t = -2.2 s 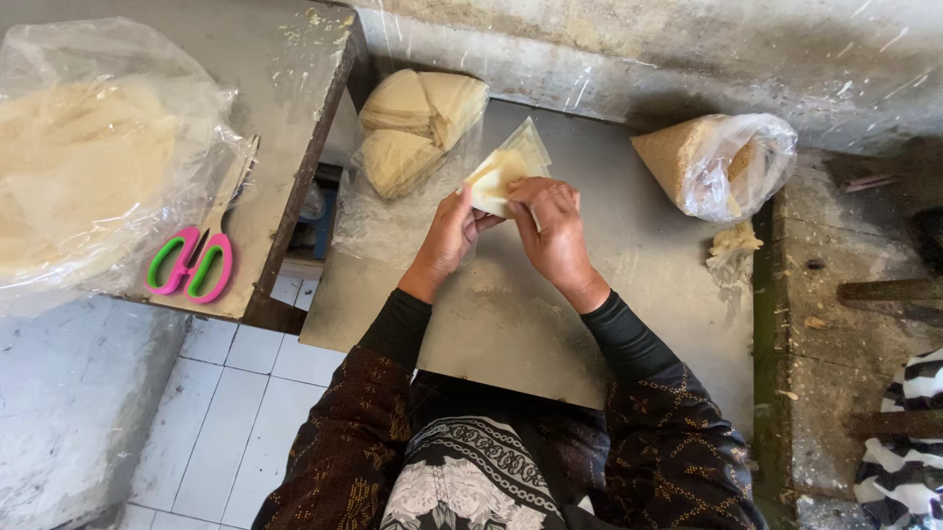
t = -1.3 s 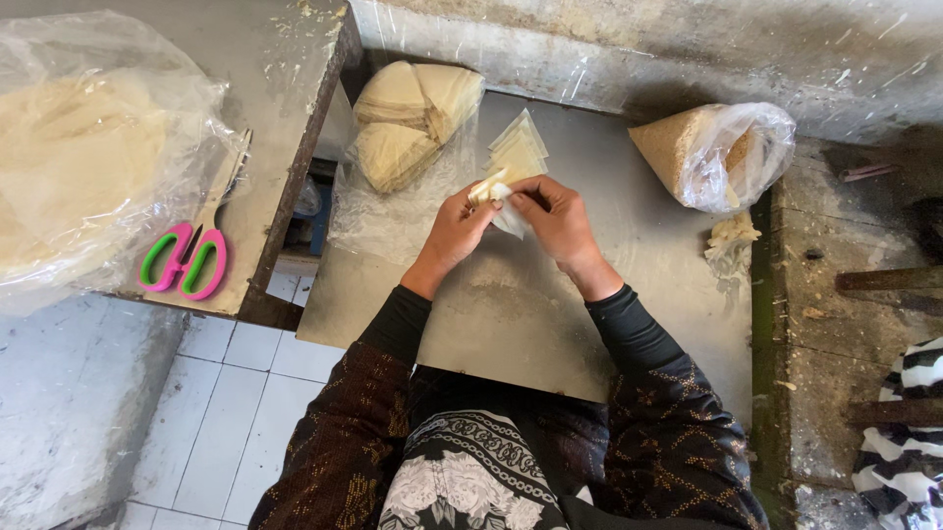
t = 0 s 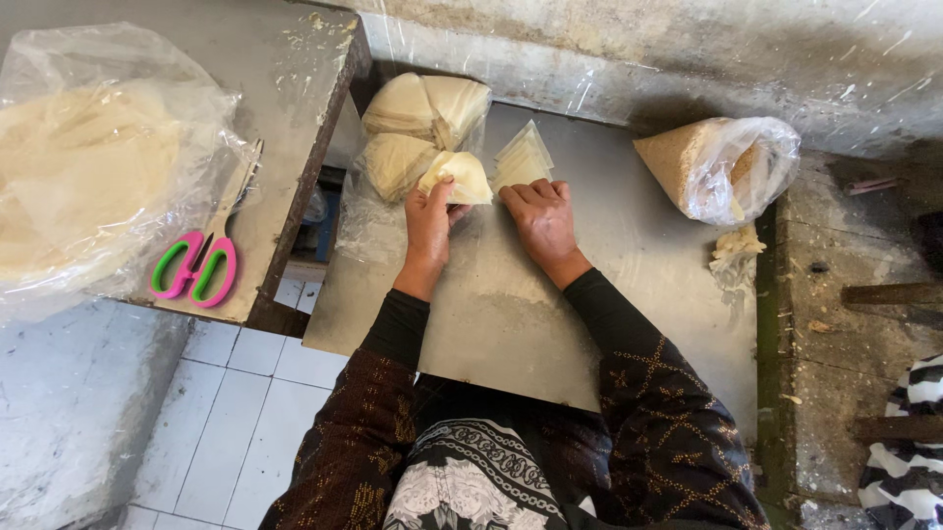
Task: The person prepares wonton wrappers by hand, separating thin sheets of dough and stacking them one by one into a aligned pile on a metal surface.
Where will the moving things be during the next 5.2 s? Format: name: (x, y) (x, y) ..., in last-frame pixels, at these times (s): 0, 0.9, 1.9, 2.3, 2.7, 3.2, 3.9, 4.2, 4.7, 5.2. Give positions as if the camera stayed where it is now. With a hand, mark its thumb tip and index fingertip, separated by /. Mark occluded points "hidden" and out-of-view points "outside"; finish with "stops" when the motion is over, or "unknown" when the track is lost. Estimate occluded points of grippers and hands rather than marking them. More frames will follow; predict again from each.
small bundle of wedge-shaped wrappers: (460, 178) (473, 182) (481, 186) (462, 177) (462, 178) (462, 178) (487, 181) (488, 181) (488, 193) (471, 179)
thin wrapper sheet: hidden hidden (540, 169) (514, 182) (515, 177) (516, 182) hidden hidden hidden hidden
thin wrapper sheet: hidden hidden hidden hidden hidden hidden hidden hidden (507, 199) (545, 176)
left hand: (448, 177)/(457, 170) (462, 181)/(469, 175) (472, 186)/(475, 176) (451, 173)/(458, 170) (452, 174)/(456, 168) (453, 174)/(458, 168) (468, 183)/(482, 181) (480, 188)/(499, 187) (497, 197)/(502, 184) (464, 178)/(469, 173)
right hand: (514, 205)/(504, 192) (536, 170)/(535, 159) (559, 163)/(558, 154) (528, 190)/(519, 184) (519, 207)/(509, 197) (515, 213)/(505, 203) (510, 194)/(516, 180) (499, 204)/(500, 193) (520, 195)/(520, 185) (560, 169)/(556, 163)

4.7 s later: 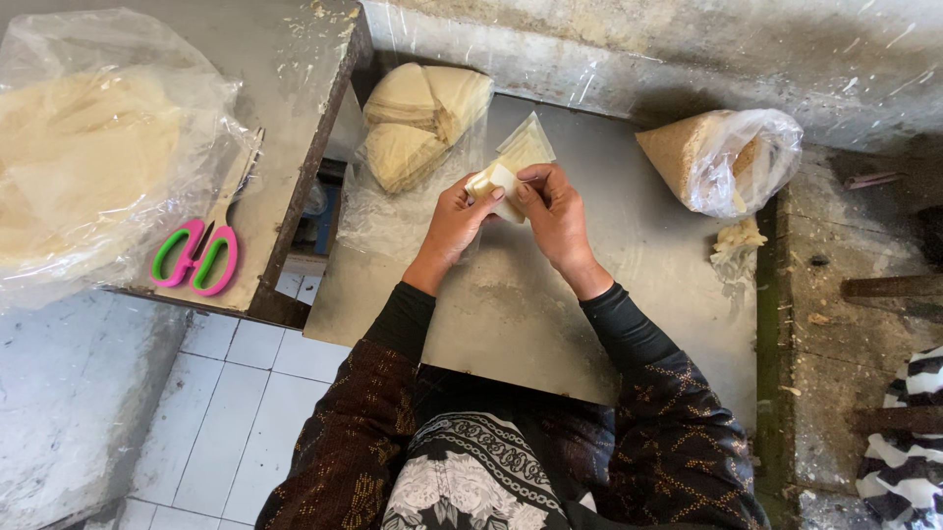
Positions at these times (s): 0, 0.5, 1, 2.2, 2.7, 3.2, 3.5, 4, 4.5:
small bundle of wedge-shaped wrappers: (491, 185) (473, 172) (463, 169) (482, 175) (497, 175) (493, 185) (474, 168) (460, 166) (459, 168)
thin wrapper sheet: (510, 191) (548, 168) (512, 187) (510, 206) hidden hidden hidden hidden hidden
thin wrapper sheet: hidden hidden hidden hidden hidden (525, 181) (550, 168) (512, 194) (513, 198)
left hand: (499, 189)/(504, 176) (466, 170)/(471, 165) (455, 167)/(457, 158) (445, 164)/(477, 165) (495, 194)/(505, 173) (491, 191)/(500, 179) (463, 172)/(470, 167) (445, 168)/(452, 159) (444, 168)/(453, 162)
right hand: (522, 187)/(522, 178) (562, 162)/(558, 155) (527, 207)/(518, 195) (523, 195)/(531, 181) (509, 203)/(514, 191) (536, 185)/(538, 176) (571, 169)/(575, 150) (509, 227)/(502, 210) (505, 238)/(493, 216)

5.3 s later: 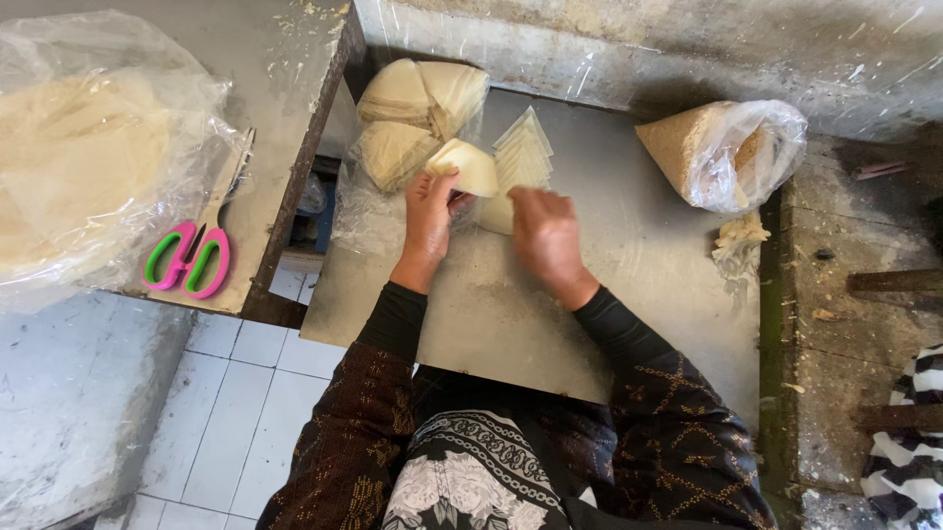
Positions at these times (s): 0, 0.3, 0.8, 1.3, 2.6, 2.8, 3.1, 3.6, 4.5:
small bundle of wedge-shaped wrappers: (466, 168) (491, 176) (494, 177) (495, 185) (449, 172) (451, 171) (451, 172) (454, 175) (489, 175)
thin wrapper sheet: hidden hidden hidden (510, 204) (506, 202) (508, 204) (507, 205) (505, 206) (505, 230)
left hand: (454, 169)/(464, 165) (490, 187)/(504, 180) (497, 192)/(505, 175) (497, 192)/(505, 178) (444, 161)/(443, 158) (446, 162)/(447, 160) (445, 162)/(445, 159) (448, 164)/(449, 160) (490, 184)/(496, 180)
right hand: (516, 196)/(510, 192) (500, 216)/(507, 189) (511, 202)/(513, 188) (521, 197)/(518, 191) (507, 237)/(500, 225) (501, 240)/(494, 229) (498, 242)/(494, 236) (497, 244)/(491, 235) (502, 210)/(507, 191)

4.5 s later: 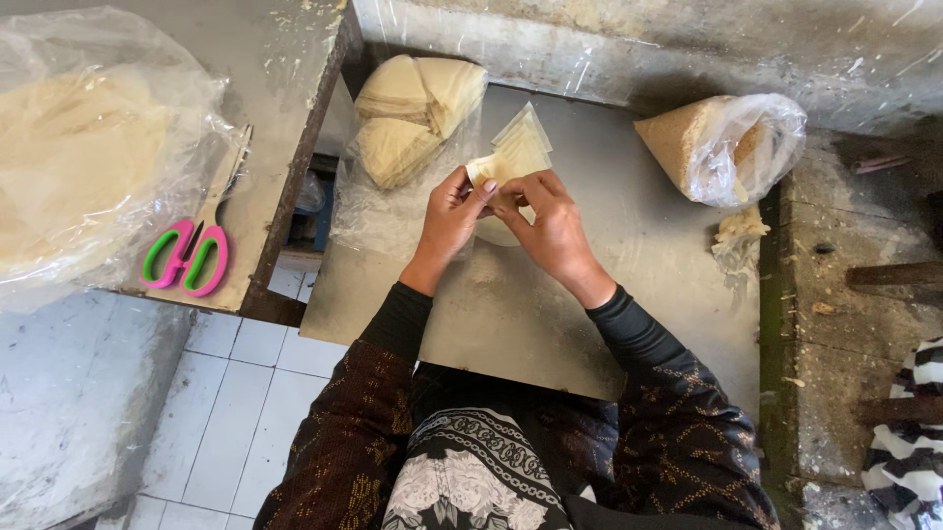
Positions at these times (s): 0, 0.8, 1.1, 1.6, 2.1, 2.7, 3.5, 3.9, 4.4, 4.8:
small bundle of wedge-shaped wrappers: (488, 172) (489, 177) (490, 180) (459, 165) (450, 165) (452, 167) (463, 166) (481, 175) (491, 190) (492, 190)
thin wrapper sheet: hidden hidden (510, 198) (559, 159) (497, 213) (503, 210) (496, 232) (496, 232) (496, 232) hidden
thin wrapper sheet: hidden hidden hidden hidden hidden hidden hidden hidden (515, 184) (532, 208)
left hand: (488, 182)/(494, 177) (496, 188)/(499, 178) (496, 190)/(498, 178) (448, 163)/(446, 151) (437, 162)/(434, 151) (439, 162)/(437, 155) (453, 164)/(454, 153) (488, 183)/(490, 174) stops
right hand: (500, 208)/(505, 189) (508, 205)/(513, 195) (515, 193)/(515, 194) (570, 158)/(567, 155) (509, 232)/(505, 223) (488, 245)/(486, 237) (523, 194)/(518, 196) (497, 209)/(508, 181) (526, 185)/(523, 179) (537, 192)/(538, 185)

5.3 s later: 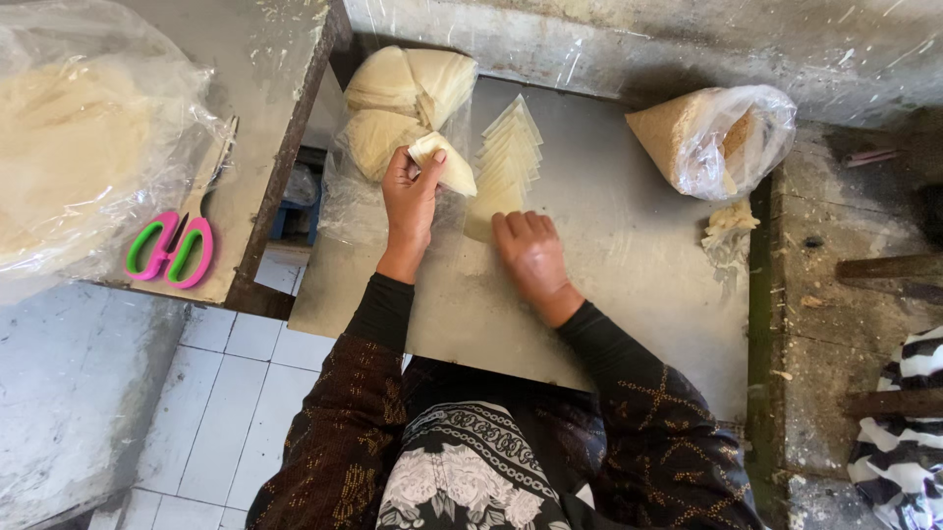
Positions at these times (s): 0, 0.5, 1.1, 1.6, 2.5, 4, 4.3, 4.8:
small bundle of wedge-shaped wrappers: (446, 162) (445, 164) (451, 166) (479, 174) (493, 188) (455, 165) (469, 168) (499, 188)
thin wrapper sheet: hidden hidden hidden hidden (514, 200) (482, 232) (484, 246) (484, 246)
left hand: (440, 153)/(435, 153) (440, 154)/(434, 153) (447, 157)/(442, 154) (488, 179)/(485, 177) (499, 196)/(494, 184) (451, 162)/(444, 150) (469, 169)/(463, 158) (504, 197)/(501, 192)
right hand: (507, 237)/(503, 228) (487, 258)/(483, 240) (484, 256)/(481, 243) (503, 216)/(514, 201) (522, 201)/(522, 195) (476, 266)/(478, 258) (495, 236)/(500, 230) (513, 211)/(524, 196)

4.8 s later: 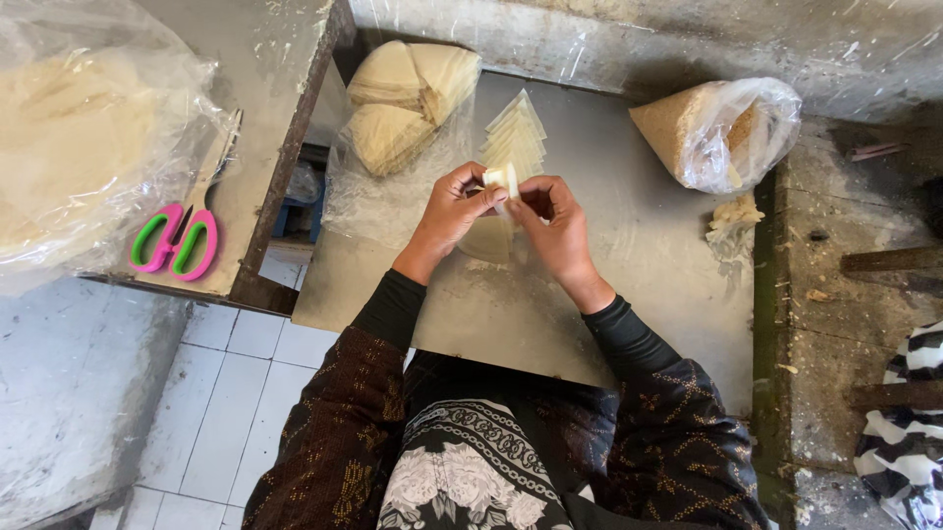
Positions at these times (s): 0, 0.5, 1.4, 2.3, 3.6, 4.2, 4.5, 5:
small bundle of wedge-shaped wrappers: (498, 181) (496, 189) (497, 190) (497, 190) (491, 184) (444, 158) stops
thin wrapper sheet: hidden (526, 189) (516, 202) (516, 207) (527, 182) (480, 234) stops
left hand: (503, 190)/(500, 185) (497, 184)/(494, 179) (499, 194)/(498, 182) (500, 196)/(493, 182) (491, 184)/(474, 166) (431, 154)/(407, 142) (435, 154)/(413, 143) (438, 155)/(415, 142)
right hand: (512, 204)/(523, 188) (530, 194)/(525, 187) (524, 198)/(522, 196) (527, 201)/(525, 199) (544, 182)/(539, 181) (497, 267)/(481, 240) (492, 268)/(478, 245) (488, 272)/(475, 248)

